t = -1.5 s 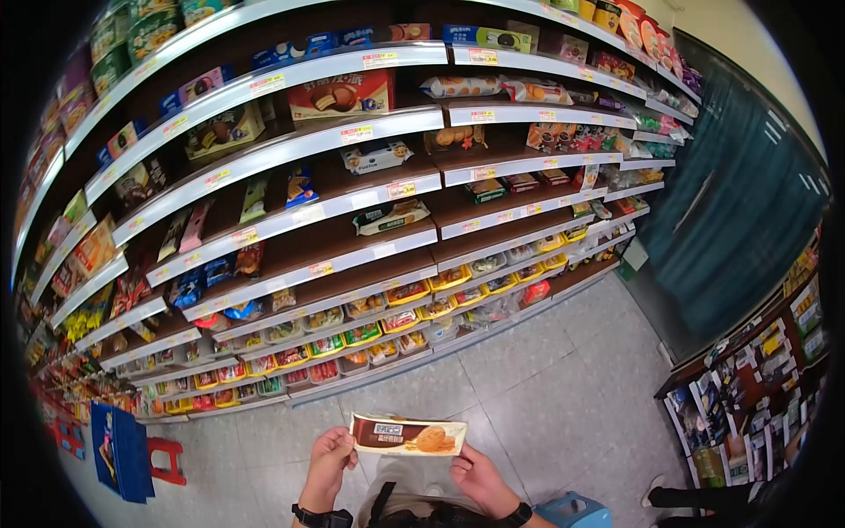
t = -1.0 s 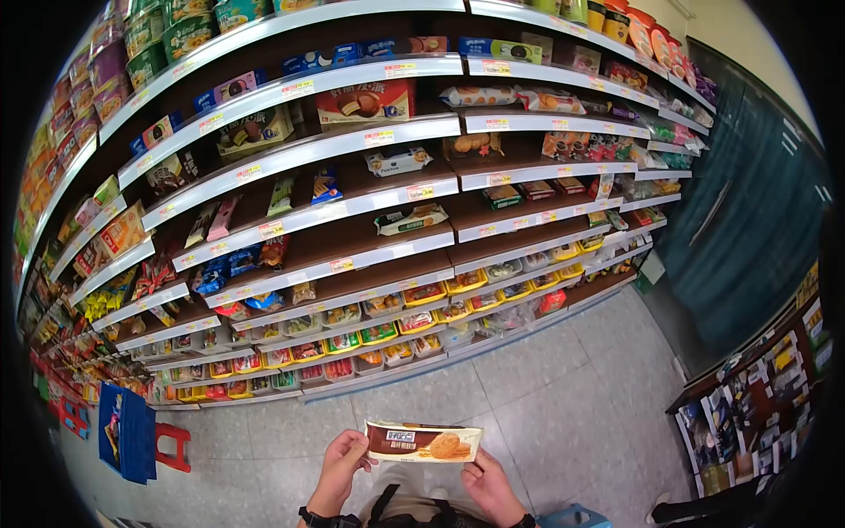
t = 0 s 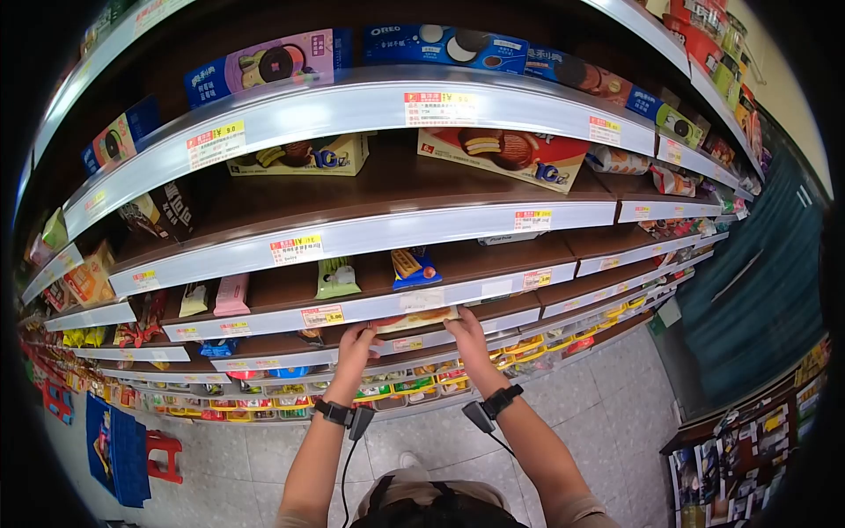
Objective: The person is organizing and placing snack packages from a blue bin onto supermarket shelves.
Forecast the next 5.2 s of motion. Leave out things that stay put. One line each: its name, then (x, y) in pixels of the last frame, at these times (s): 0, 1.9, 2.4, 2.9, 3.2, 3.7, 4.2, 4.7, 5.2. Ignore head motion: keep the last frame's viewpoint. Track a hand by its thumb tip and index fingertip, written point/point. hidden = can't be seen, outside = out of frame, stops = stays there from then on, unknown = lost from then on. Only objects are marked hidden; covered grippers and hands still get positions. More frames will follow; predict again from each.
cream and brown biscuit pack: (412, 318) (410, 297) stops
blue and brown Oreo box: hidden hidden hidden (115, 465) (115, 465) (115, 465) (115, 465) (65, 425) (81, 436)
left hand: (374, 330)/(377, 326) outside unknown
right hand: (449, 323)/(453, 309) outside unknown

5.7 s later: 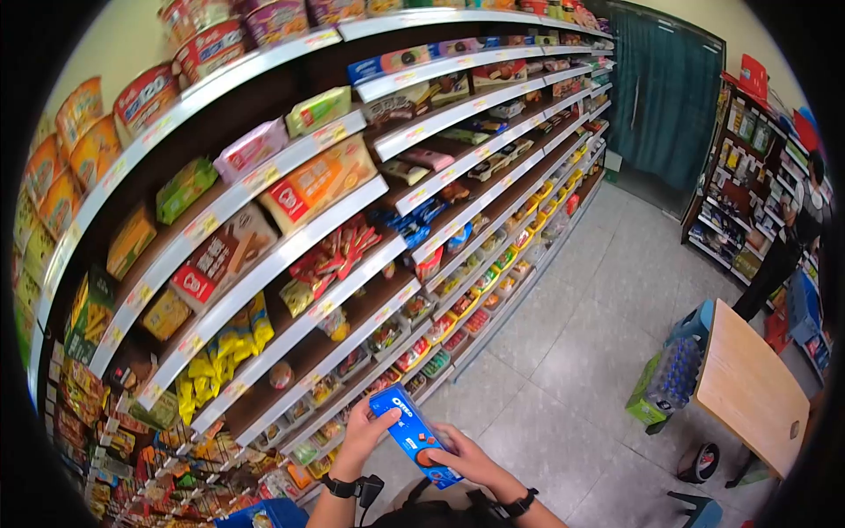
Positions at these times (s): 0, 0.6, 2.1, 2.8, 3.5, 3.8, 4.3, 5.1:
blue and brown Oreo box: (415, 436) (575, 249) (621, 151) (561, 79) (545, 30) (542, 33) stops
left hand: (399, 414)/(398, 400) (550, 228)/(541, 218) (623, 146)/(615, 145) (565, 72)/(543, 63) (543, 32)/(535, 21) (533, 28)/(531, 23) (529, 31)/(524, 27) (529, 30)/(522, 25)
right hand: (430, 453)/(430, 425) (614, 246)/(612, 243) (631, 136)/(629, 136) (579, 82)/(576, 70) (561, 36)/(559, 26) (558, 34)/(556, 26) (551, 34)/(549, 29) (550, 33)/(547, 30)

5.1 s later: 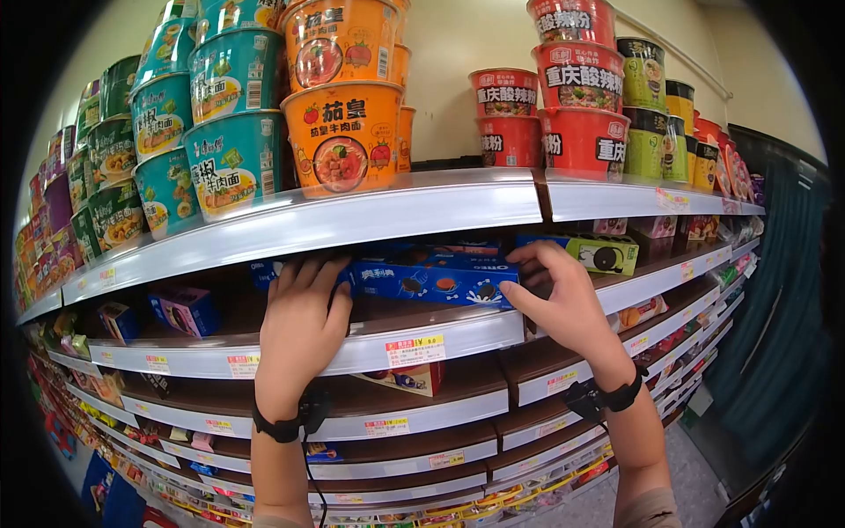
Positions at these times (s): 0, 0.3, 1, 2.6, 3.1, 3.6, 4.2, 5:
blue and brown Oreo box: (434, 281) (432, 283) (414, 283) (357, 313) (414, 298) (408, 286) (402, 265) (481, 474)
left hand: (340, 290)/(341, 261) (341, 293)/(340, 267) (324, 296)/(308, 256) outside (382, 371)/(396, 346) (399, 321)/(389, 316) (393, 323)/(377, 326) (463, 462)/(499, 463)
right hand: (510, 290)/(518, 262) (505, 292)/(517, 267) (489, 295)/(499, 269) (456, 340)/(464, 335) (487, 281)/(491, 275) (469, 292)/(487, 273) (473, 296)/(488, 272) (554, 438)/(566, 411)

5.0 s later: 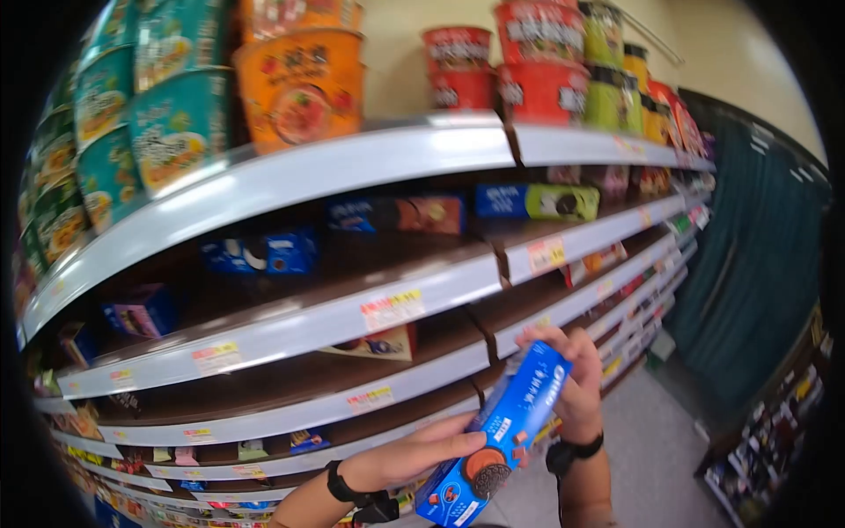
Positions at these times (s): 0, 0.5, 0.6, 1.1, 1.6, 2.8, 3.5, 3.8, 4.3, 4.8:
blue and brown Oreo box: (495, 433) (508, 388) (504, 389) (511, 424) (530, 405) (391, 235) (399, 232) (401, 232) (417, 239) (417, 239)
left hand: (476, 424)/(506, 419) (495, 420)/(493, 381) (493, 438)/(492, 378) (478, 474)/(475, 405) (498, 467)/(500, 432) (277, 320)/(264, 300) (297, 309)/(285, 290) (300, 306)/(291, 290) (322, 302)/(312, 284) outside
right hand: (563, 382)/(568, 352) (488, 475)/(515, 403) (495, 452)/(528, 406) (541, 411)/(604, 379) (506, 462)/(556, 394) (430, 233)/(436, 205) (461, 221)/(452, 203) (471, 217)/(470, 204) (559, 450)/(557, 443) outside

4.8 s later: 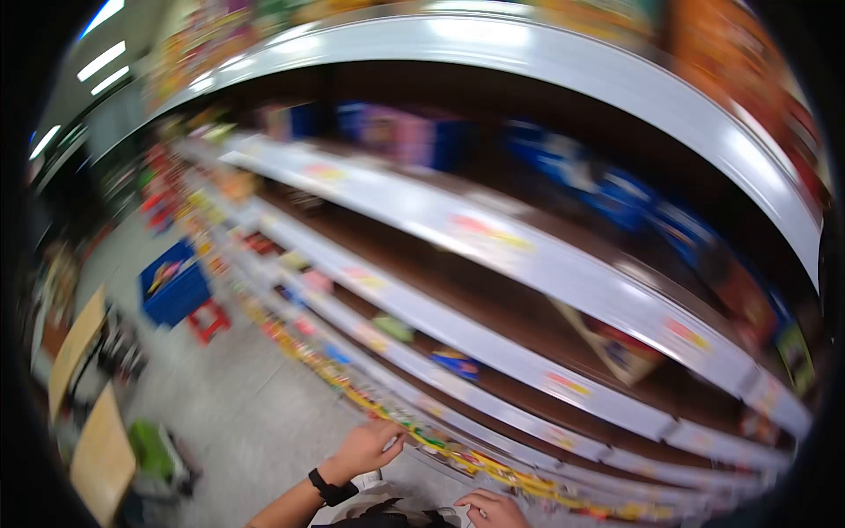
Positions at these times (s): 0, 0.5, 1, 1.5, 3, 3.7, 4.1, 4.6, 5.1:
small blue Oreo wafer bar: hidden hidden hidden (125, 250) (152, 215) (101, 259) (104, 281) (165, 257) (255, 255)
left hand: (394, 443)/(396, 434) (191, 430)/(192, 427) (153, 364)/(156, 366) (124, 323)/(126, 326) (159, 233)/(159, 230) (124, 275)/(126, 274) (130, 299)/(135, 295) (196, 296)/(203, 290) (265, 290)/(276, 278)
right hand: (471, 514)/(463, 509) (293, 414)/(288, 419) (224, 337)/(226, 332) (160, 272)/(162, 270) (153, 241)/(154, 240) (118, 295)/(123, 294) (125, 319)/(129, 323) (188, 317)/(197, 321) (275, 307)/(292, 305)

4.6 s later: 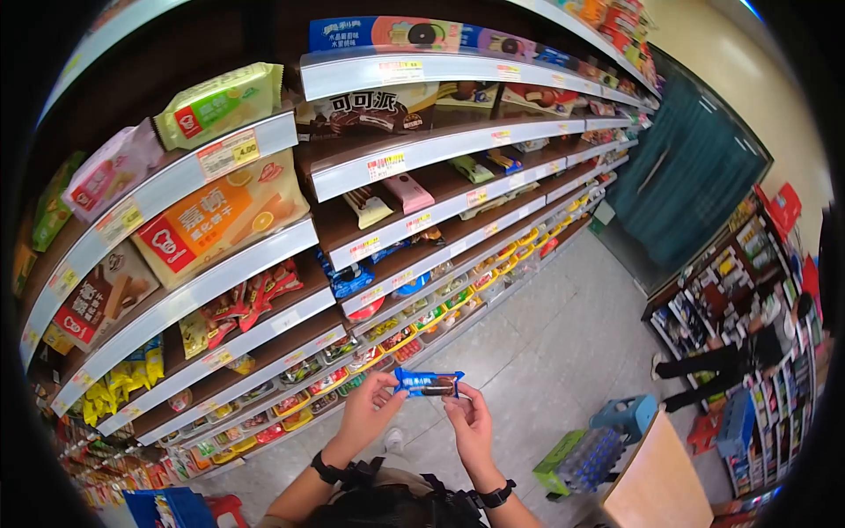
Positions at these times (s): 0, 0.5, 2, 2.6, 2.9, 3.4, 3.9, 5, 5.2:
small blue Oreo wafer bar: (428, 383) (445, 218) hidden hidden hidden hidden hidden hidden hidden
purple and orange snack pack: outside outside outside outside outside outside outside (204, 509) (246, 513)
left hand: (402, 397)/(393, 383) (419, 278)/(410, 257) outside outside unknown
right hand: (448, 407)/(456, 387) (448, 269)/(448, 253) (311, 513)/(313, 515) outside outside unknown

